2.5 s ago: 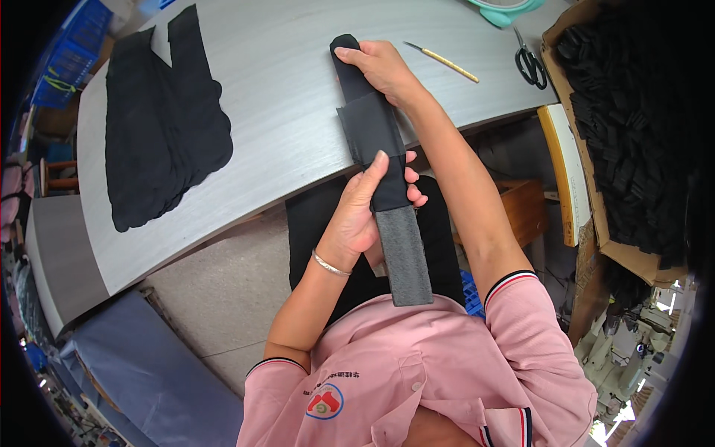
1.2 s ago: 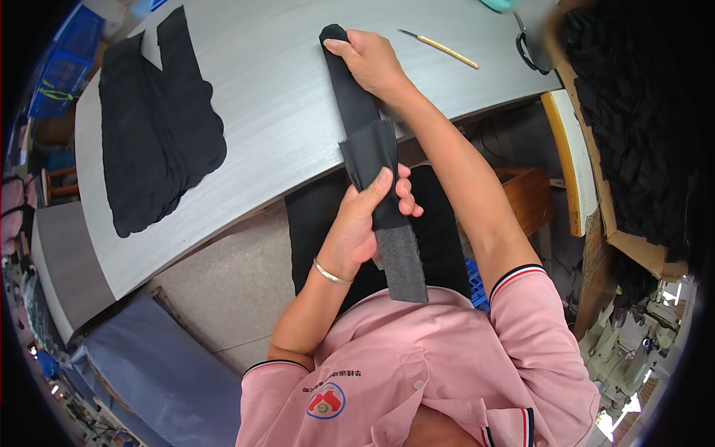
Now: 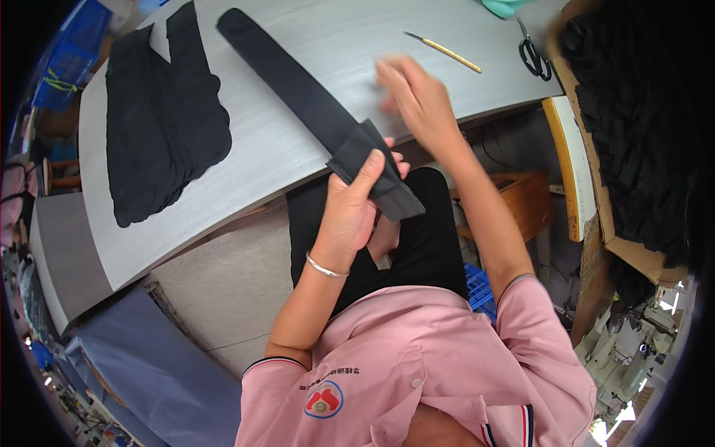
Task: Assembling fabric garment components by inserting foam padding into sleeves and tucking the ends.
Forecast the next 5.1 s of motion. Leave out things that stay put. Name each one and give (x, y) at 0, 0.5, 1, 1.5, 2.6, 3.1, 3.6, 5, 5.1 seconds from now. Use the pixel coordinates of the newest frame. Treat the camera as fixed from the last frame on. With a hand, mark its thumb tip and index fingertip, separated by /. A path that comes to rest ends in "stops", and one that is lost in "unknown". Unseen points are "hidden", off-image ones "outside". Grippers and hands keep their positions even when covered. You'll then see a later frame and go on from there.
black fabric sleeve: (307, 101) (347, 102) (356, 97) (351, 109) (354, 118) (356, 126) (349, 128) (365, 130) (368, 134)
gray foam strip: (400, 201) (412, 209) (401, 208) (395, 219) (395, 222) (393, 224) hidden hidden hidden
left hand: (376, 152)/(388, 142) (390, 155)/(400, 148) (394, 149)/(404, 145) (384, 163)/(397, 163) (382, 157)/(399, 166) (367, 152)/(399, 155) (403, 265)/(417, 257) (377, 194)/(375, 188) (377, 197)/(378, 190)
right hand: (381, 71)/(381, 71) (413, 187)/(403, 205) (377, 46)/(376, 62) (316, 42)/(341, 57) (314, 42)/(342, 56) (313, 41)/(340, 55) (316, 32)/(340, 45) (395, 173)/(392, 174) (392, 177)/(391, 177)

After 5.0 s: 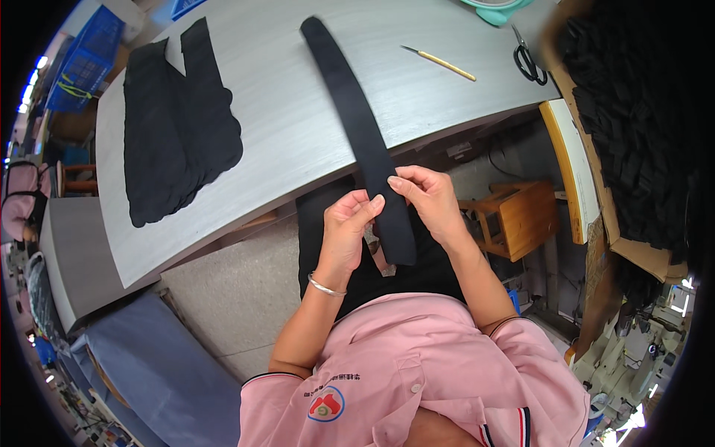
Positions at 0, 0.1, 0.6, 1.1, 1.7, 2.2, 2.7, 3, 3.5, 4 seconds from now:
black fabric sleeve: (366, 140) (369, 143) (364, 144) (358, 150) (364, 159) (345, 129) (348, 119) (349, 120) (364, 92) (359, 73)
left hand: (378, 200)/(377, 194) (378, 202)/(379, 196) (374, 196)/(379, 191) (389, 152)/(376, 116) (352, 79)/(338, 53) (320, 40)/(293, 17) (366, 67)/(335, 35) (373, 70)/(346, 34) (359, 112)/(317, 81) (404, 126)/(379, 83)
right hand: (395, 179)/(393, 181) (392, 183)/(391, 183) (386, 180)/(388, 186) (378, 175)/(378, 175) (398, 223)/(397, 222) (380, 202)/(392, 219) (370, 189)/(373, 218) (368, 197)/(363, 217) (425, 192)/(409, 153) (390, 165)/(380, 178)

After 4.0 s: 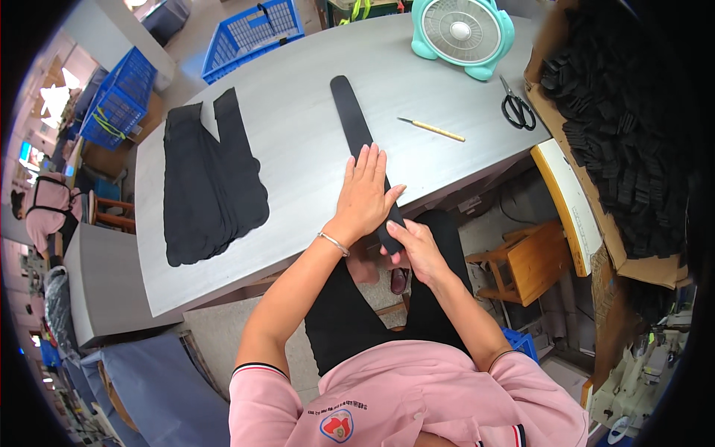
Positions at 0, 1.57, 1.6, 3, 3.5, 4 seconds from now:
black fabric sleeve: (362, 145) (432, 276) (433, 274) (423, 245) (456, 279) (450, 270)
left hand: (402, 189)/(380, 153) (389, 228)/(393, 213) (390, 227)/(393, 212) (397, 202)/(405, 201) (434, 220)/(435, 203) (421, 223)/(424, 200)
right hand: (391, 224)/(384, 236) (482, 318)/(483, 301) (482, 312)/(484, 291) (433, 266)/(432, 263) (474, 313)/(470, 309) (471, 299)/(462, 298)

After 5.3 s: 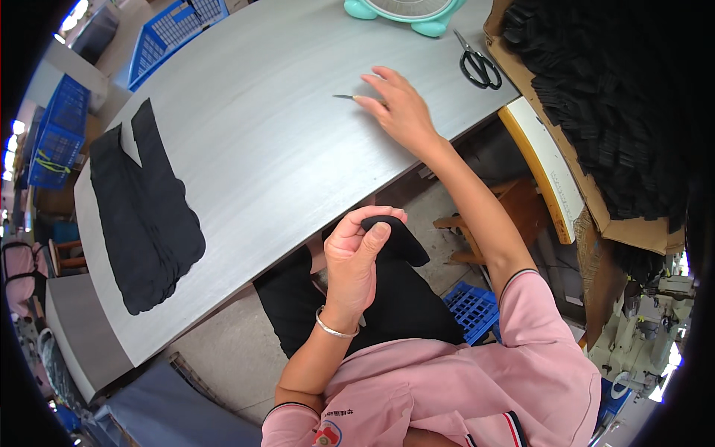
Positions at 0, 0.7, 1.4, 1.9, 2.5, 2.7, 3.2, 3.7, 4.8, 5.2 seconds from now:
black fabric sleeve: (402, 240) (405, 251) (412, 253) (413, 255) (405, 248) (417, 258) (502, 313) hidden hidden hidden
wooden-handled awl: (363, 99) (477, 240) (484, 244) (485, 244) (442, 231) (435, 251) (503, 337) (474, 206) (421, 74) (421, 74)
black fabric sleeve: (162, 177) (162, 177) (162, 177) (162, 177) (162, 177) (162, 177) (162, 177) (162, 177) (211, 156) (213, 146)
left hand: (385, 226)/(388, 209) (409, 257)/(412, 235) (417, 259)/(421, 238) (419, 261)/(425, 242) (393, 239)/(390, 222) (378, 219)/(381, 208) (356, 382)/(374, 369) outside (271, 222)/(254, 195) (285, 217)/(266, 191)
right hand: (366, 96)/(367, 82) (441, 249)/(431, 237) (445, 257)/(437, 243) (453, 256)/(441, 249) (414, 238)/(410, 220) (408, 257)/(418, 238) (492, 333)/(492, 337) (470, 217)/(467, 194) (670, 152)/(680, 149) (665, 136)/(671, 130)

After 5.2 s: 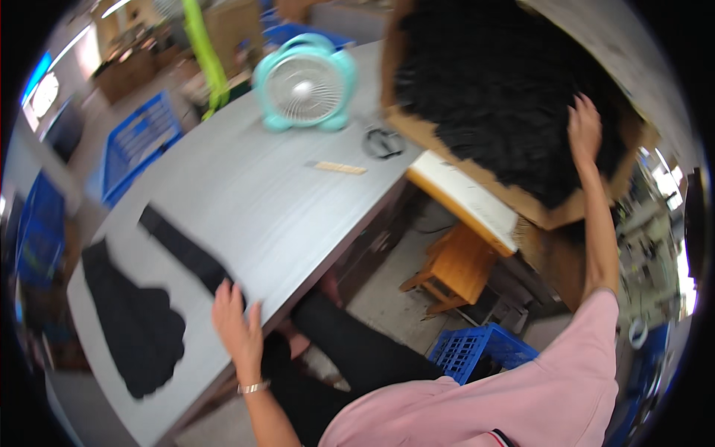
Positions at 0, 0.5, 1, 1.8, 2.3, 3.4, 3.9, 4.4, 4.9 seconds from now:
black fabric sleeve: (190, 254) (201, 274) (215, 281) (215, 281) (214, 278) (207, 269) (206, 272) (211, 277) (219, 285)
gray foam strip: (578, 92) (276, 213) (280, 284) (333, 277) (336, 274) (302, 310) (297, 313) (303, 322) (319, 319)
left hand: (255, 305)/(236, 286) (269, 316)/(250, 300) (312, 318)/(310, 309) (362, 345)/(358, 330) (279, 332)/(270, 320) (251, 313)/(252, 304) (255, 319)/(252, 310) (246, 320)/(255, 315) (271, 330)/(277, 327)
right hand: (573, 107)/(578, 96) (340, 320)/(328, 317) (363, 332)/(348, 327) (275, 231)/(273, 224) (283, 237)/(279, 224) (271, 312)/(275, 302) (261, 320)/(256, 308) (271, 320)/(270, 313) (281, 332)/(287, 300)

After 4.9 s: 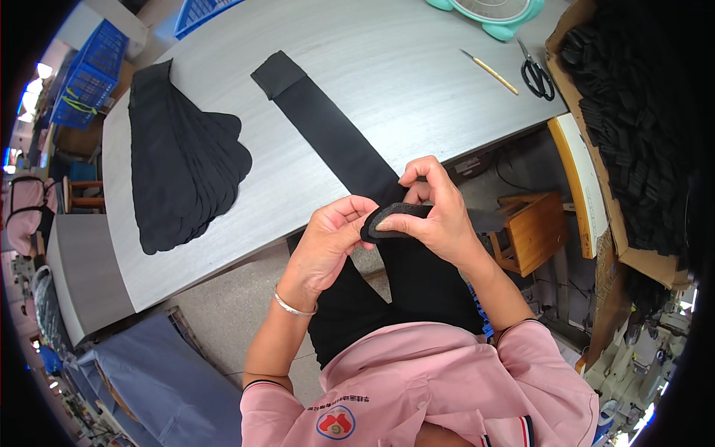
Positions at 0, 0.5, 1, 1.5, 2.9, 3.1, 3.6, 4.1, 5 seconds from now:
black fabric sleeve: (330, 132) (327, 132) (329, 130) (335, 132) (332, 149) (335, 154) (331, 168) (340, 160) (329, 136)
gray foam strip: (436, 221) (427, 239) (412, 226) (417, 232) (441, 247) (446, 249) (429, 254) (431, 269) (419, 235)
left hand: (371, 212)/(377, 210) (385, 216)/(383, 214) (378, 203)/(375, 203) (392, 209)/(390, 208) (411, 212)/(409, 209) (398, 219)/(400, 221) (399, 201)/(408, 194) (429, 221)/(436, 228) (379, 167)/(404, 170)
right hand: (383, 219)/(404, 182) (388, 226)/(395, 219) (388, 210)/(401, 208) (403, 216)/(407, 202) (421, 200)/(425, 193) (425, 198)/(428, 193) (418, 215)/(425, 213) (419, 219)/(426, 192) (412, 248)/(426, 211)

